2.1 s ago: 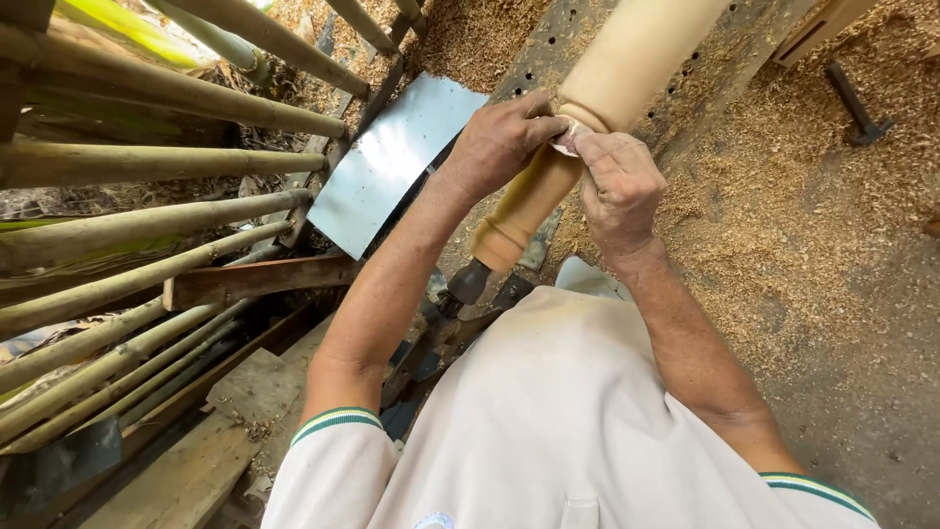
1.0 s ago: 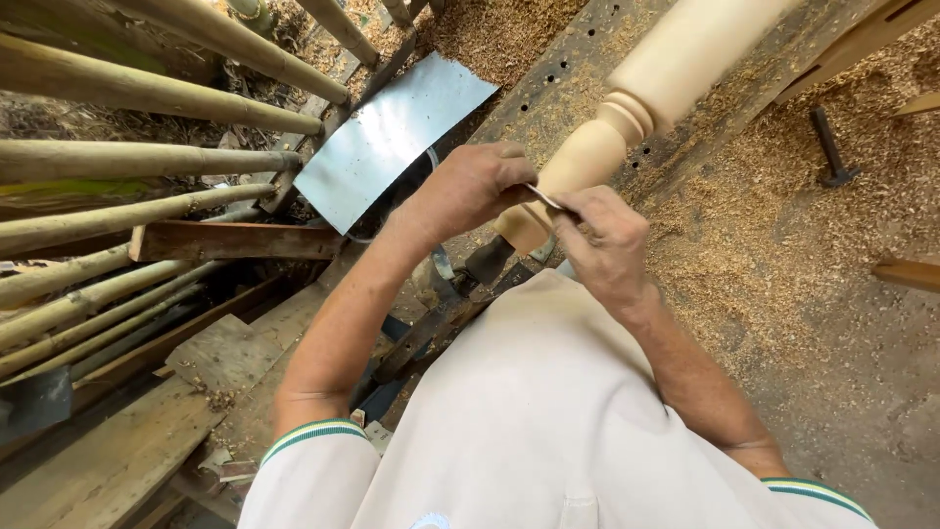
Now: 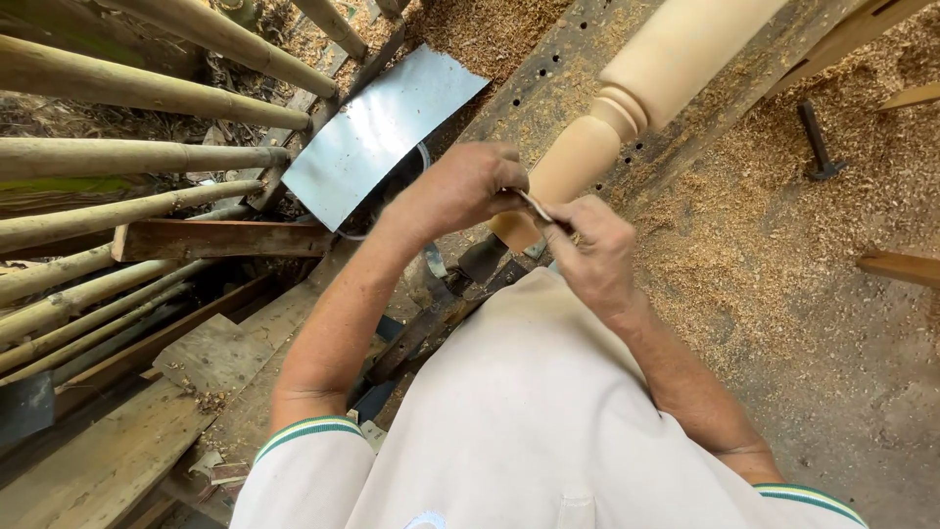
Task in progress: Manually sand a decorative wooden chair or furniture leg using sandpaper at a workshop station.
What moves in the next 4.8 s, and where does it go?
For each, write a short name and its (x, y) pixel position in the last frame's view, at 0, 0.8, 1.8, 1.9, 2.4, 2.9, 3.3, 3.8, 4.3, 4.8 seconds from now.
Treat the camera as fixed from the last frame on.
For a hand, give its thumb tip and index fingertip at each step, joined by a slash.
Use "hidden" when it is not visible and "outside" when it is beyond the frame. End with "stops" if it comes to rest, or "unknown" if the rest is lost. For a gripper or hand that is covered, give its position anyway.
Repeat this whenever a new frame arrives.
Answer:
small folded reddish sandpaper: (535, 207) (529, 221) (527, 235) (532, 232) (528, 221) (528, 217) (534, 236) (537, 220) (555, 228) (555, 213)
left hand: (518, 204)/(517, 193) (511, 211)/(518, 206) (505, 229)/(522, 211) (509, 229)/(526, 210) (513, 223)/(530, 202) (515, 222)/(529, 199) (519, 236)/(533, 213) (517, 223)/(535, 201) (536, 232)/(540, 220) (539, 216)/(540, 203)
right hand: (547, 221)/(548, 206) (548, 233)/(542, 215) (549, 251)/(535, 231) (551, 247)/(539, 228) (549, 246)/(532, 221) (542, 253)/(531, 220) (557, 260)/(538, 237) (552, 253)/(536, 233) (553, 244)/(570, 227) (550, 232)/(576, 222)

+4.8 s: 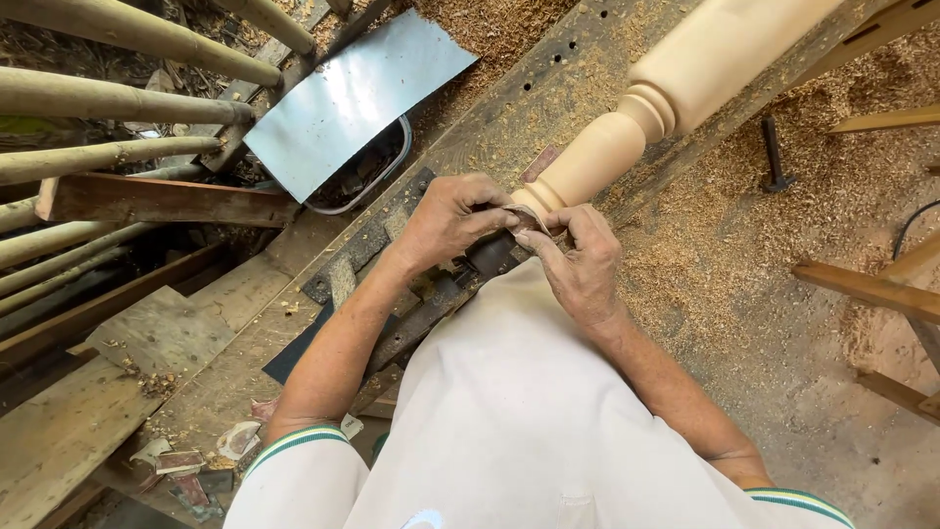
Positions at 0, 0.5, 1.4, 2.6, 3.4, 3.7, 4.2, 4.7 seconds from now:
small folded reddish sandpaper: (527, 217) (535, 225) (529, 208) (622, 249) hidden hidden (461, 396) (416, 421)
left hand: (511, 220)/(511, 207) (523, 235)/(522, 220) (517, 211)/(517, 198) (571, 200)/(550, 152) (462, 232)/(444, 199) (455, 318)/(440, 297) (520, 296)/(531, 294) (514, 308)/(515, 298)
right hand: (522, 237)/(548, 228) (537, 239)/(560, 231) (532, 225)/(552, 218) (600, 250)/(614, 253) (527, 177)/(533, 172) (523, 147)/(531, 143) (564, 273)/(558, 265) (539, 309)/(534, 292)

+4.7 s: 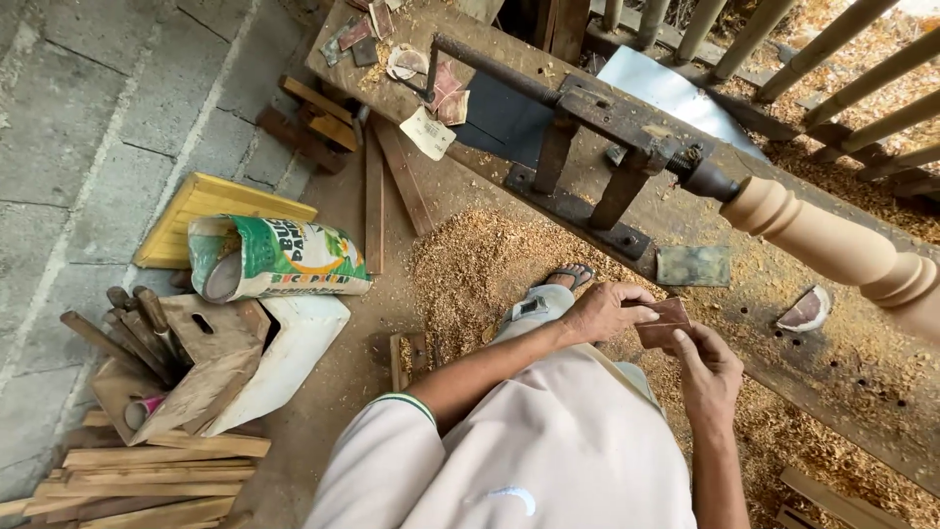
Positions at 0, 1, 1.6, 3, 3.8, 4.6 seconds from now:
small folded reddish sandpaper: (662, 322) (588, 332) (357, 194) outside stops
sandpaper strip with cream backing: (449, 103) (400, 121) (390, 212) (511, 284) (678, 117) (687, 118)
left hand: (653, 317)/(655, 311) (435, 159)/(416, 133) (435, 243)/(433, 235) (509, 250)/(524, 272) (658, 119)/(640, 129) (660, 126)/(645, 135)
right hand: (676, 338)/(678, 324) (636, 354)/(637, 342) (482, 258)/(494, 240) (509, 314)/(495, 290) (643, 157)/(634, 156) (651, 166)/(638, 153)

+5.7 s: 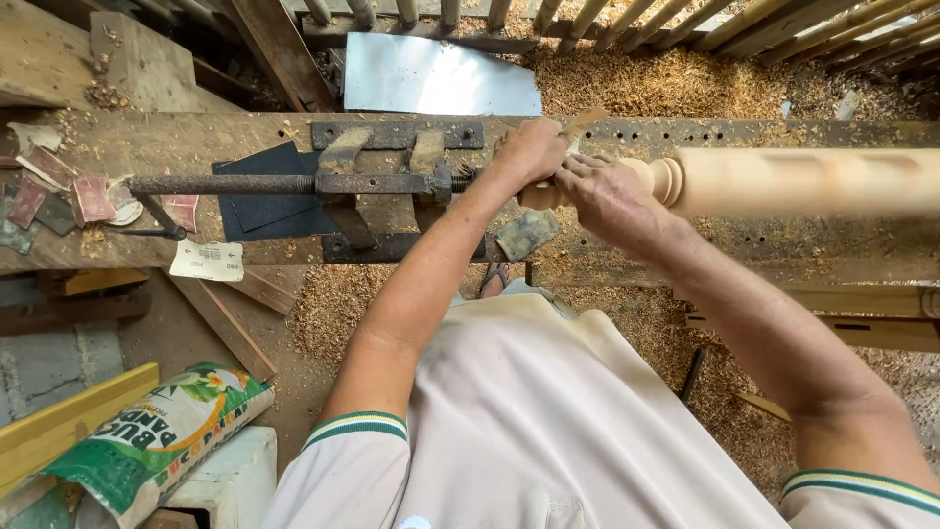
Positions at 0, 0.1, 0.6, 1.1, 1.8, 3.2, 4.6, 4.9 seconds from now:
sandpaper strip with cream backing: (574, 143) (561, 143) (560, 108) (559, 118) (562, 118) (577, 121) (576, 104) (574, 106)
right hand: (584, 185)/(553, 168) (585, 179)/(563, 167) (569, 172)/(571, 159) (571, 178)/(560, 157) (573, 174)/(538, 168) (588, 175)/(583, 170) (571, 177)/(572, 167) (588, 159)/(580, 160)

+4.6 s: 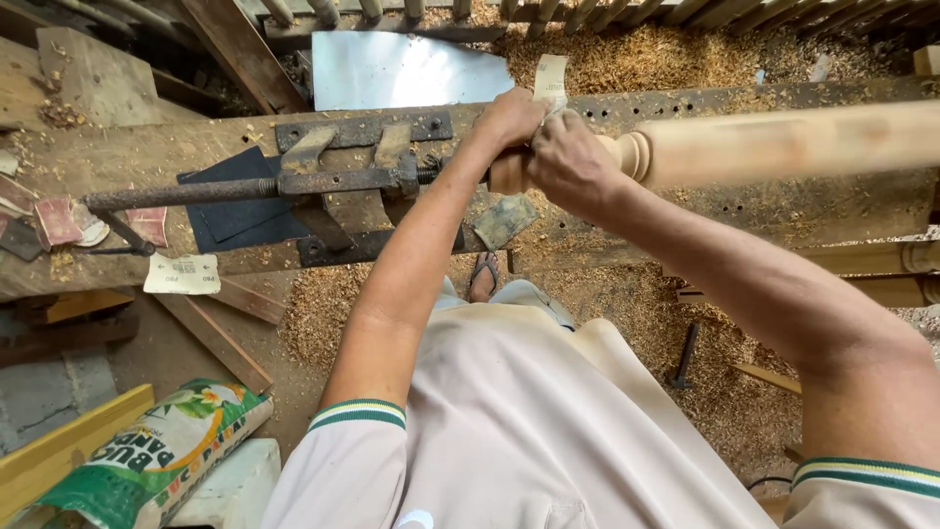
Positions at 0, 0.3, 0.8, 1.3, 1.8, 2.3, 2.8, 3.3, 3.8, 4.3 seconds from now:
sandpaper strip with cream backing: (551, 88) (549, 91) (562, 111) (553, 114) (595, 101) (619, 101) (548, 108) (593, 94) (571, 80) (616, 92)
left hand: (546, 105)/(537, 126) (548, 103)/(537, 131) (554, 119)/(540, 135) (546, 126)/(526, 142) (583, 119)/(563, 136) (607, 114)/(583, 128) (538, 121)/(520, 136) (581, 109)/(560, 127) (566, 76)/(555, 94) (594, 113)/(584, 131)
right hand: (552, 162)/(552, 152) (566, 143)/(559, 144) (549, 176)/(548, 167) (545, 191)/(541, 162) (578, 181)/(575, 151) (601, 179)/(600, 144) (548, 176)/(538, 145) (573, 175)/(577, 139) (588, 153)/(580, 117) (613, 159)/(605, 148)

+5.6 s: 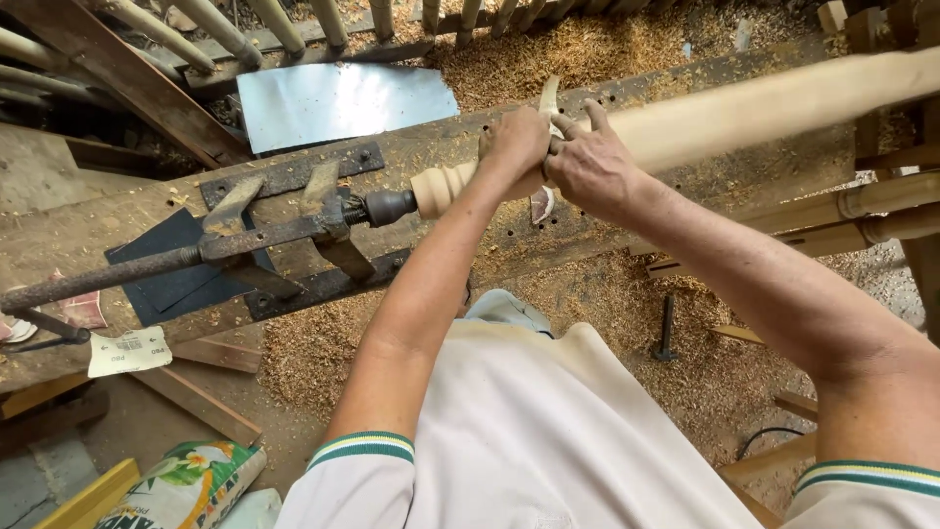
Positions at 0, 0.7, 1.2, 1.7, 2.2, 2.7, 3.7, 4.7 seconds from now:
sandpaper strip with cream backing: (551, 106) (548, 92) (560, 105) (523, 103) (549, 145) (565, 150) (632, 210) (628, 221)
left hand: (543, 118)/(537, 144) (547, 99)/(544, 128) (557, 112)/(549, 133) (523, 98)/(528, 102) (556, 165)/(554, 162) (557, 185)/(554, 184) (613, 184)/(612, 182) (623, 196)/(617, 192)
right hand: (562, 170)/(559, 173) (571, 153)/(577, 156) (565, 181)/(547, 174) (551, 184)/(526, 158) (577, 133)/(580, 117) (599, 172)/(596, 162) (635, 211)/(642, 221) (637, 216)/(644, 218)

